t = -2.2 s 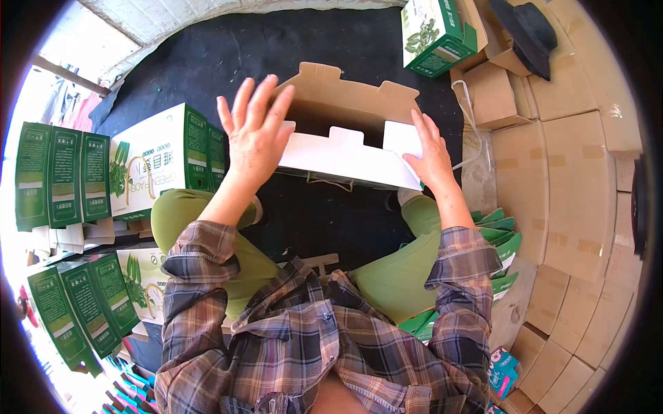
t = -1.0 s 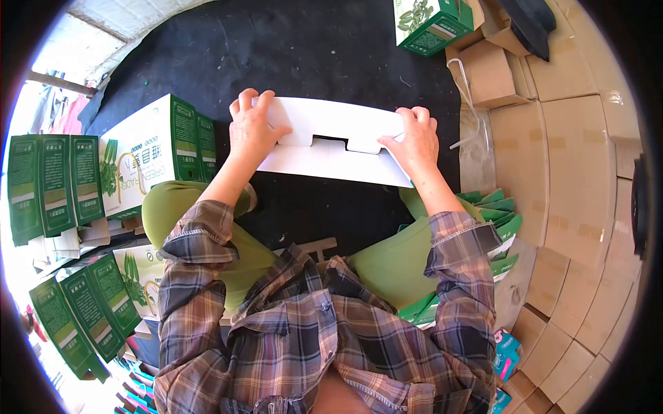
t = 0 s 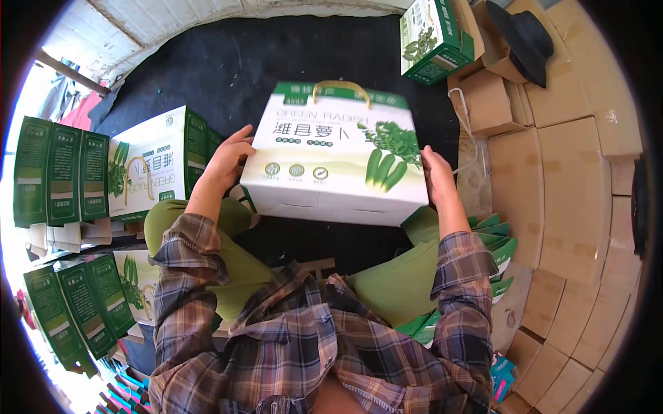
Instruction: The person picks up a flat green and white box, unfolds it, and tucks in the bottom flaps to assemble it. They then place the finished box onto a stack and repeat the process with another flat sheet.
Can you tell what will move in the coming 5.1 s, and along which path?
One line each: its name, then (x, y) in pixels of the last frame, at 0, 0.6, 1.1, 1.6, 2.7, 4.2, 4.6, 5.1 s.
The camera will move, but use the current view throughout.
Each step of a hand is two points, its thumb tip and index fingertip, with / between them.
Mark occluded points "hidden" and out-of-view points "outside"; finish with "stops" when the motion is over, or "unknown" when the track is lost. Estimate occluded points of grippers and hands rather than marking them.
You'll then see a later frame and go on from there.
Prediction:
left hand: (253, 134)/(254, 128) (258, 152)/(260, 152) (267, 145)/(267, 130) (280, 159)/(275, 135) (288, 178)/(296, 144) (289, 180)/(299, 142) (293, 177)/(298, 140) (300, 173)/(310, 142)
right hand: (427, 144)/(416, 150) (403, 167)/(402, 163) (413, 152)/(409, 145) (410, 142)/(402, 145) (385, 186)/(383, 151) (384, 185)/(380, 149) (383, 185)/(380, 148) (384, 179)/(385, 150)

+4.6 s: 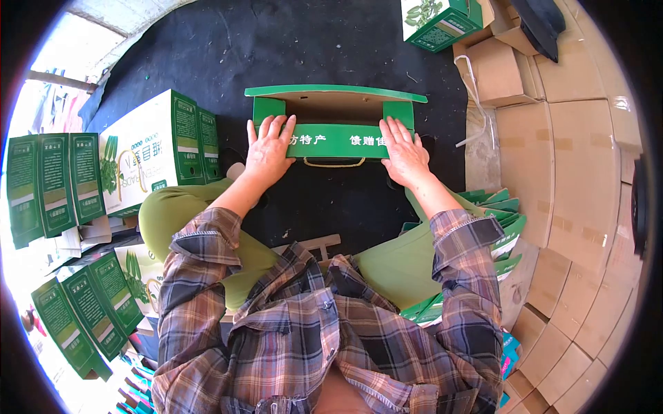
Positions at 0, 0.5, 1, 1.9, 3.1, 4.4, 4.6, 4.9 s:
green and white radish gift box: (335, 125) (325, 121) (281, 48) (129, 259) (153, 296) (128, 301) stops
left hand: (290, 154)/(292, 114) (296, 150)/(305, 116) (265, 91)/(240, 72) (137, 325)/(137, 308) (164, 338)/(164, 341) (299, 166)/(311, 137) (304, 161)/(315, 131) (305, 161)/(314, 130)
right hand: (388, 159)/(383, 119) (389, 153)/(389, 121) (417, 126)/(418, 103) (387, 141)/(382, 115) (379, 148)/(376, 122) (436, 297)/(435, 297) (431, 300)/(429, 297) (437, 304)/(433, 303)

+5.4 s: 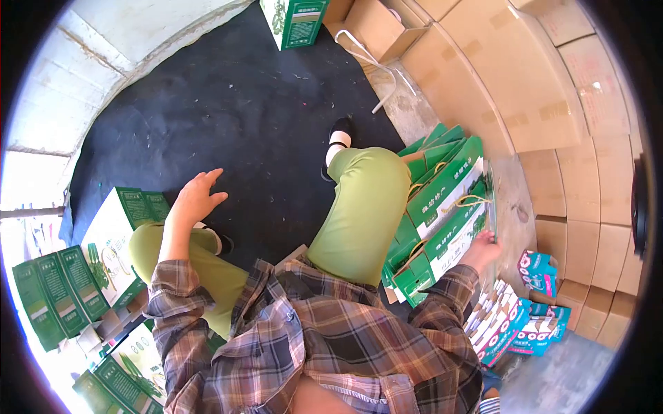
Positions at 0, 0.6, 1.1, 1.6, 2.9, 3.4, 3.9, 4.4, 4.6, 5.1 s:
green and white radish gift box: (490, 212) (391, 100) (198, 102) (191, 116) (221, 131) (228, 145) (223, 149) stops
left hand: (222, 193)/(220, 166) (192, 161)/(186, 141) (105, 157)/(99, 155) (106, 173)/(107, 168) (150, 178)/(148, 170) (179, 206)/(182, 182) (195, 223)/(189, 185) (170, 193)/(157, 164) (180, 188)/(159, 148) (185, 185)/(164, 147)
right hand: (500, 235)/(496, 234) (434, 167)/(438, 142) (292, 73)/(278, 72) (304, 60)/(310, 46) (307, 73)/(305, 56) (304, 84)/(301, 67) (300, 86)/(294, 69) (300, 83)/(297, 65) (297, 87)/(295, 68) (285, 122)/(272, 100)

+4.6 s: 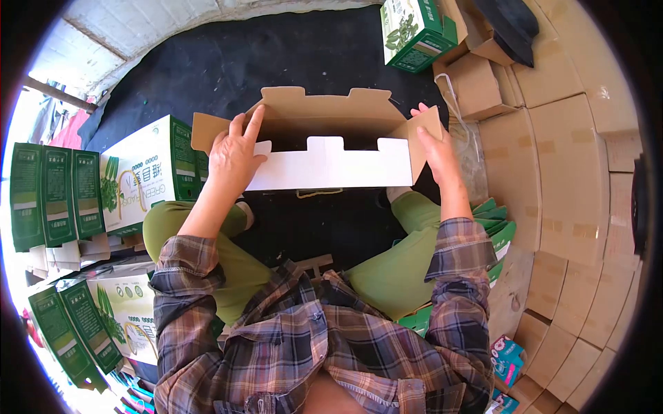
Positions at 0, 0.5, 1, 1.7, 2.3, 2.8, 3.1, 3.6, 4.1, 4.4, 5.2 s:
green and white radish gift box: (324, 143) (324, 143) (324, 146) (321, 155) (326, 161) (326, 165) (325, 176) (327, 182) (322, 131) (322, 143) (323, 147)
left hand: (258, 156)/(259, 104) (265, 155)/(265, 107) (233, 122)/(222, 86) (261, 154)/(260, 140) (275, 154)/(265, 120) (276, 156)/(266, 125) (248, 124)/(245, 129) (246, 155)/(246, 153) (230, 136)/(241, 141) (243, 153)/(246, 151) (254, 153)/(252, 136)
right hand: (419, 123)/(420, 103) (390, 146)/(388, 120) (391, 151)/(387, 114) (388, 151)/(393, 103) (389, 146)/(385, 124) (377, 152)/(388, 127) (404, 128)/(404, 125) (407, 133)/(395, 138) (404, 135)/(398, 135) (394, 161)/(391, 156) (394, 145)/(389, 139)

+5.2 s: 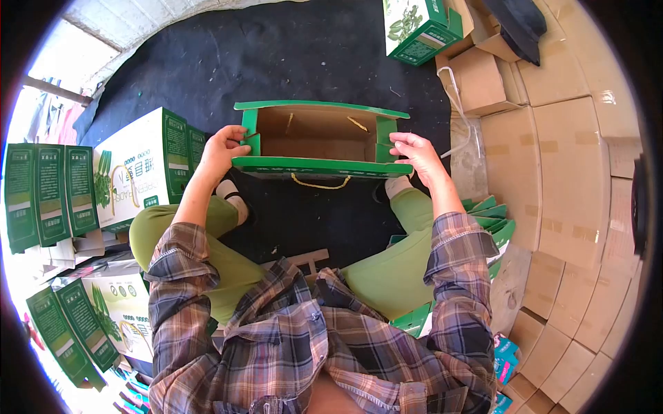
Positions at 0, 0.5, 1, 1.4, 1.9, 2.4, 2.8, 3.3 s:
green and white radish gift box: (321, 141) (322, 145) (319, 146) (319, 147) (319, 146) (320, 145) (308, 142) (283, 94)
left hand: (249, 146)/(247, 129) (261, 162)/(256, 135) (259, 152)/(259, 132) (271, 180)/(277, 141) (271, 177)/(278, 140) (272, 175)/(278, 138) (276, 172)/(287, 140) (272, 140)/(239, 105)
right hand: (396, 140)/(391, 133) (393, 134)/(389, 132) (377, 166)/(377, 138) (371, 177)/(370, 137) (372, 176)/(370, 141) (371, 174)/(363, 139) (367, 177)/(361, 139) (371, 158)/(369, 140)

